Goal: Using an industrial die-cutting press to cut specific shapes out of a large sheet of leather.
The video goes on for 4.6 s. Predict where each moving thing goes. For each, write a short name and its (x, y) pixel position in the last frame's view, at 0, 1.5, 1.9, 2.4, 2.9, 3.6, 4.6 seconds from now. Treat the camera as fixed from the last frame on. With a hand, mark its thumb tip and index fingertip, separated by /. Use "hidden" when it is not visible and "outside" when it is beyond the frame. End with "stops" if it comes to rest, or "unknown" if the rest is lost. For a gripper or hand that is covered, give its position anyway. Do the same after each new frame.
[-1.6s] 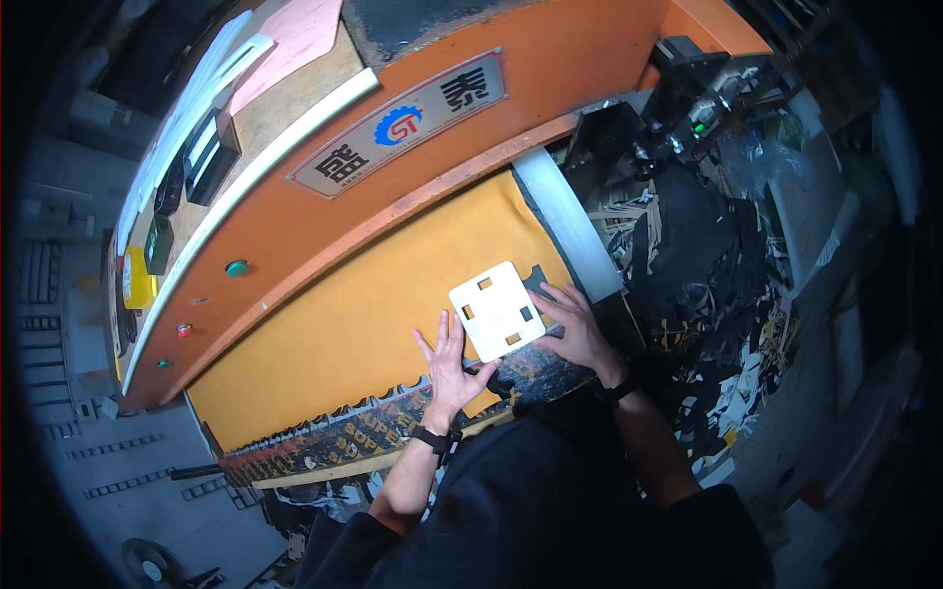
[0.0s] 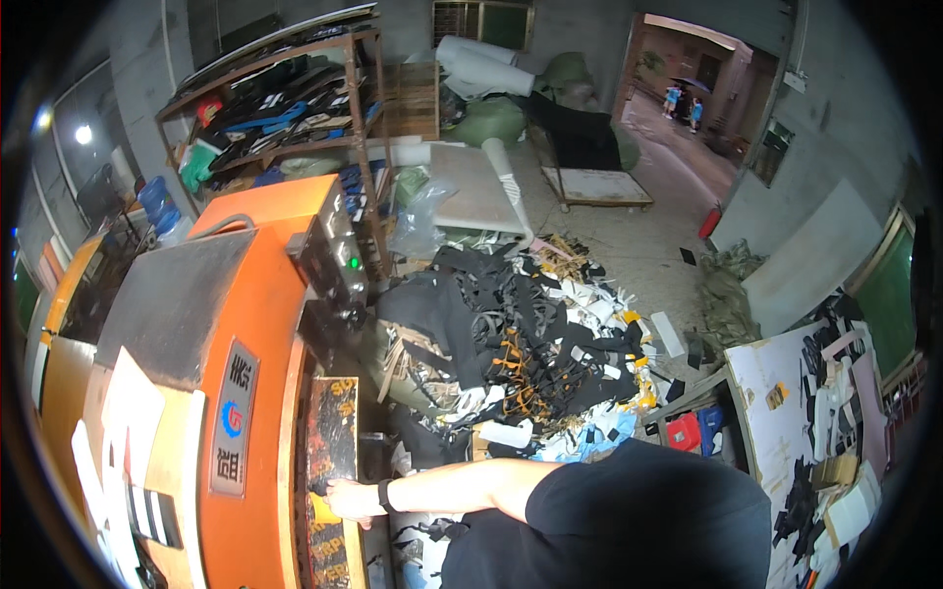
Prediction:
square wooden cutting die: hidden hidden hidden hidden hidden (320, 454) (368, 507)
sliding press tray with wooden handle: (333, 537) (333, 537) (333, 537) (306, 548) (313, 564) outside (390, 564)
large yellow leather sheet: hidden hidden hidden hidden hidden (319, 579) (324, 552)
left hand: (261, 584)/outside (470, 554)/(460, 548) (481, 561)/(474, 558) (362, 552)/(330, 546) (363, 534)/(334, 537) (323, 501)/(306, 492) (372, 519)/(337, 527)
right hand: (358, 529)/(342, 513) (584, 471)/(586, 480) (588, 466)/(591, 475) (565, 429)/(569, 438) (453, 424)/(457, 408) (344, 483)/(310, 437) (380, 467)/(374, 438)

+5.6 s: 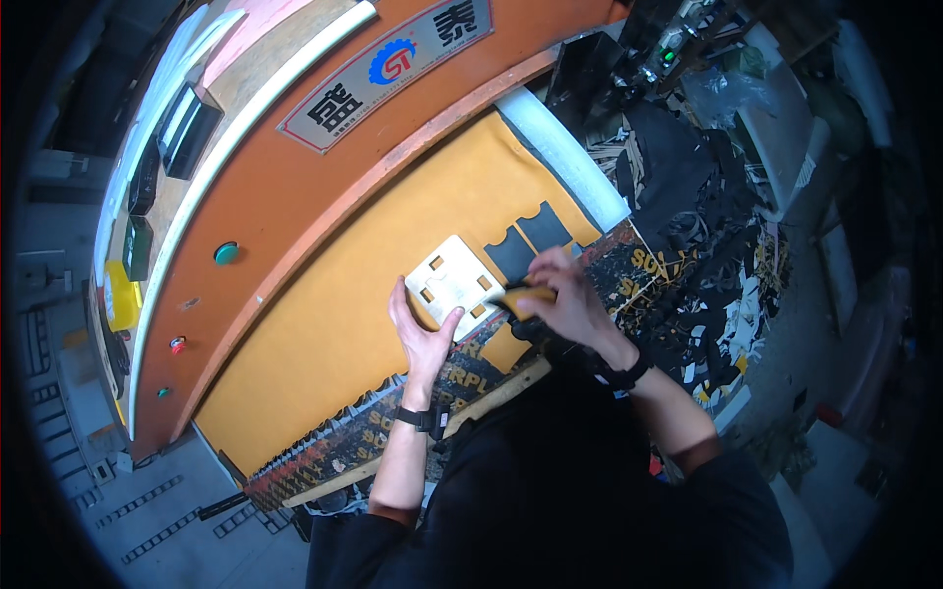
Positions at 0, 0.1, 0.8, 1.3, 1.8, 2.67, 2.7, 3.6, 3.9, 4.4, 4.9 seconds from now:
square wooden cutting die: (454, 287) (456, 286) (469, 281) (477, 280) (478, 277) (479, 285) (477, 285) (474, 278) (459, 284) stops
sliding press tray with wooden handle: (449, 386) (449, 386) (449, 386) (449, 386) (449, 386) (449, 386) (449, 386) (449, 386) (398, 417) (353, 488) (322, 563)
large yellow leather sheet: (376, 302) (376, 302) (376, 302) (376, 302) (376, 302) (376, 302) (376, 302) (376, 302) (338, 345) (334, 412) (334, 412)
cut yellow leather piece: (528, 299) (514, 335) (499, 356) (499, 356) (499, 356) (499, 356) (499, 356) (499, 356) (488, 363) (445, 389) (445, 389)
left hand: (458, 313)/(399, 280) (465, 324)/(401, 283) (482, 329)/(420, 286) (486, 330)/(431, 286) (490, 324)/(436, 283) (492, 332)/(437, 292) (491, 332)/(435, 292) (492, 321)/(433, 283) (474, 335)/(408, 299) (377, 474)/(360, 473) (242, 548)/(220, 554)
right hand: (524, 298)/(536, 283) (511, 343)/(520, 322) (505, 308)/(503, 259) (516, 307)/(508, 258) (521, 305)/(512, 254) (521, 312)/(511, 263) (519, 313)/(509, 263) (527, 307)/(518, 247) (490, 359)/(487, 342) (468, 455)/(446, 418) (391, 470)/(375, 457)

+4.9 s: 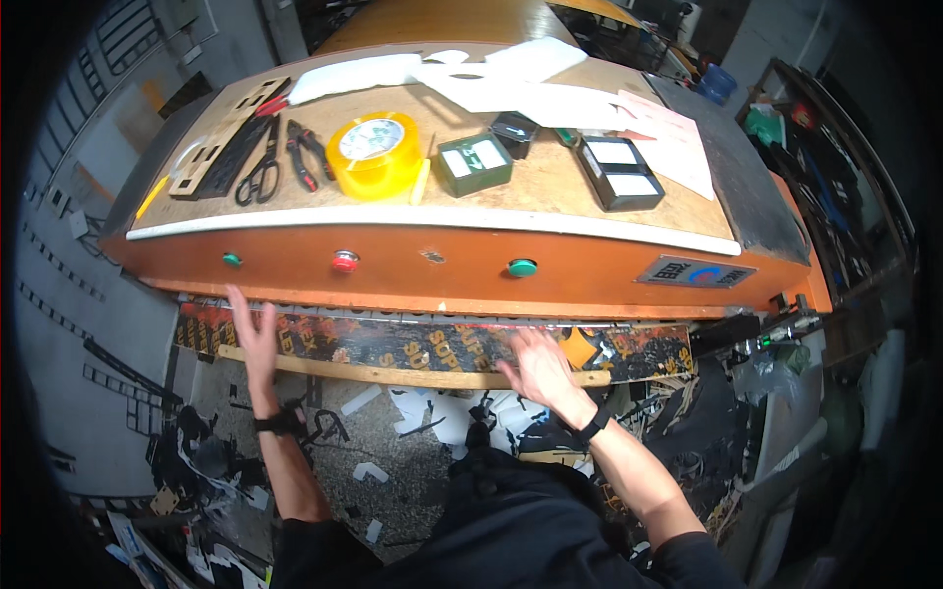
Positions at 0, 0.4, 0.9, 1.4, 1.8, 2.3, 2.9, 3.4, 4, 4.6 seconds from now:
square wooden cutting die: (596, 325) (596, 325) (596, 325) (596, 325) (596, 325) (591, 369) (556, 398) (545, 404) (546, 400) (556, 396)
sliding press tray with wooden handle: (427, 349) (451, 335) (467, 338) (490, 345) (510, 388) (514, 463) stops
cut yellow leather piece: hidden hidden hidden hidden hidden hidden (597, 401) (597, 401) (601, 414) (592, 458)
left hand: (266, 305)/(232, 284) (312, 311)/(291, 299) (491, 384)/(469, 334) (496, 393)/(469, 348) (527, 363)/(519, 356) (562, 377)/(565, 340) (530, 390)/(524, 357) (533, 415)/(524, 368) (534, 413)/(527, 364) (549, 438)/(568, 376)
right hand: (505, 364)/(512, 345) (522, 343)/(530, 335) (547, 377)/(559, 337) (548, 395)/(560, 354) (593, 377)/(601, 367) (616, 380)/(620, 382) (583, 410)/(589, 415) (595, 412)/(616, 404) (584, 414)/(598, 406) (612, 419)/(624, 411)

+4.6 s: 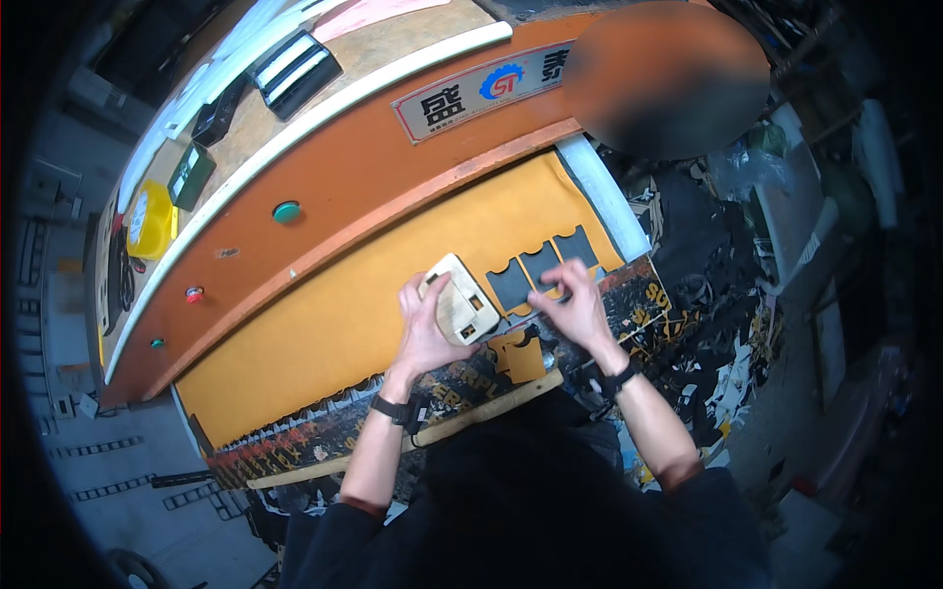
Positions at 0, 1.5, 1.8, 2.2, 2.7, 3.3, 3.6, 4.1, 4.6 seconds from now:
square wooden cutting die: (458, 300) (464, 285) (470, 293) (465, 296) (476, 300) (468, 305) (474, 303) stops
left hand: (473, 347)/(452, 275) (475, 327)/(460, 261) (479, 339)/(464, 269) (468, 354)/(422, 290) (462, 355)/(436, 299) (456, 353)/(431, 305) (460, 354)/(435, 305) (468, 355)/(443, 303) (470, 353)/(443, 301)
right hand: (534, 298)/(546, 282) (534, 289)/(514, 262) (532, 294)/(517, 266) (509, 331)/(499, 280) (521, 331)/(509, 284) (516, 335)/(500, 292) (520, 331)/(504, 288) (528, 327)/(514, 285) (528, 330)/(514, 285)

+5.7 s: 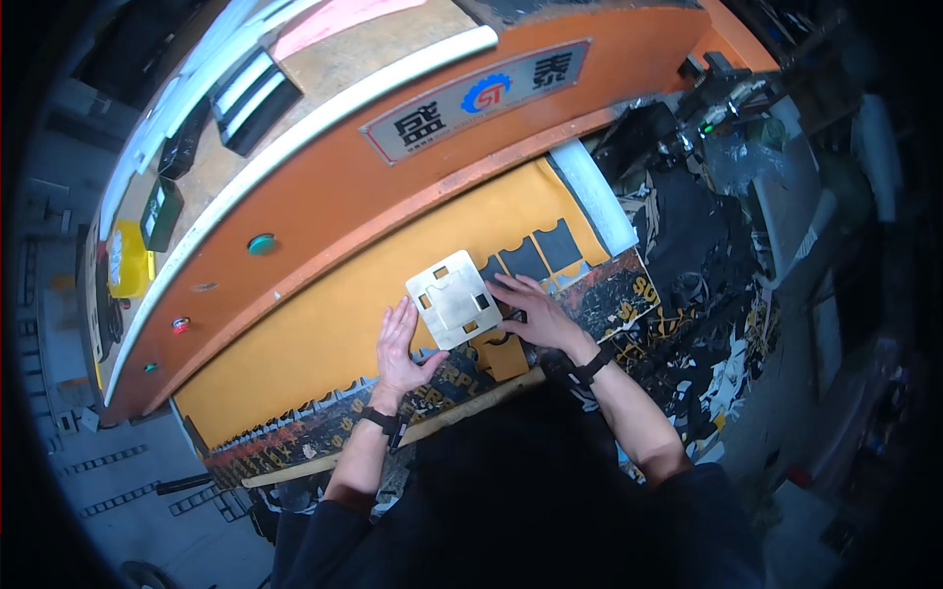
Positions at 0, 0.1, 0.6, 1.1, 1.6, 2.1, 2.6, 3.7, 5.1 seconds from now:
square wooden cutting die: (452, 299) (454, 301) (450, 307) hidden hidden hidden hidden (438, 251) (388, 282)
sliding press tray with wooden handle: (435, 387) (435, 387) (376, 407) (339, 393) (310, 420) (349, 369) (360, 345) (407, 348) (407, 348)
large yellow leather sheet: (368, 312) (368, 312) (326, 382) hidden hidden hidden hidden (357, 252) (357, 252)
cut yellow leather piece: (502, 355) (502, 355) (480, 358) (455, 304) stops
left hand: (440, 353)/(414, 302) (442, 353)/(415, 302) (429, 373)/(387, 332) (247, 438)/(253, 443) (165, 455)/(174, 460) (375, 335)/(367, 344) (396, 354)/(372, 345) (405, 280)/(391, 249) (380, 292)/(354, 264)
right hand: (501, 327)/(486, 285) (503, 326)/(488, 284) (482, 389)/(476, 359) (430, 415)/(428, 375) (294, 423)/(299, 417) (379, 348)/(380, 326) (378, 353)/(375, 313) (472, 249)/(482, 250) (437, 280)/(456, 253)

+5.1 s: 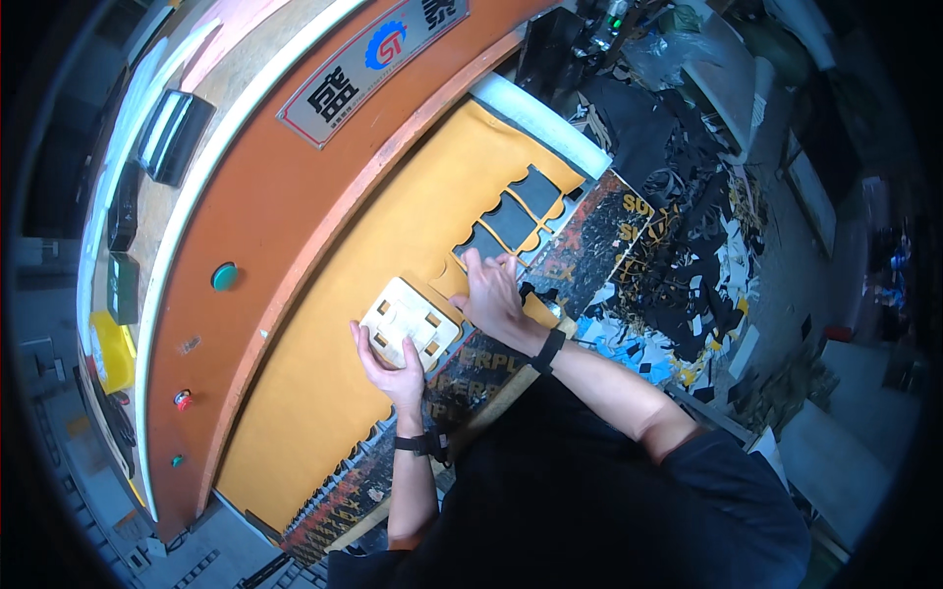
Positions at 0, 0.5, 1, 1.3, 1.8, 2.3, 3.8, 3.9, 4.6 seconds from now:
cut yellow leather piece: (539, 312) (539, 312) (539, 312) (539, 312) (539, 312) (540, 339) hidden hidden hidden
cut yellow leather piece: (449, 283) (466, 291) (502, 301) (507, 295) (527, 311) (503, 319) (481, 363) (485, 365) (471, 378)
left hand: (403, 341)/(362, 326) (402, 340)/(364, 328) (452, 331)/(439, 317) (491, 319)/(495, 311) (497, 335)/(497, 325) (504, 332)/(480, 324) (478, 363)/(478, 328) (483, 362)/(481, 333) (471, 375)/(470, 356)
right hand: (458, 301)/(466, 264) (456, 308)/(464, 284) (497, 312)/(494, 301) (510, 296)/(500, 296) (546, 308)/(549, 288) (516, 321)/(520, 297) (541, 302)/(549, 303) (535, 331)/(533, 317) (556, 281)/(561, 273)

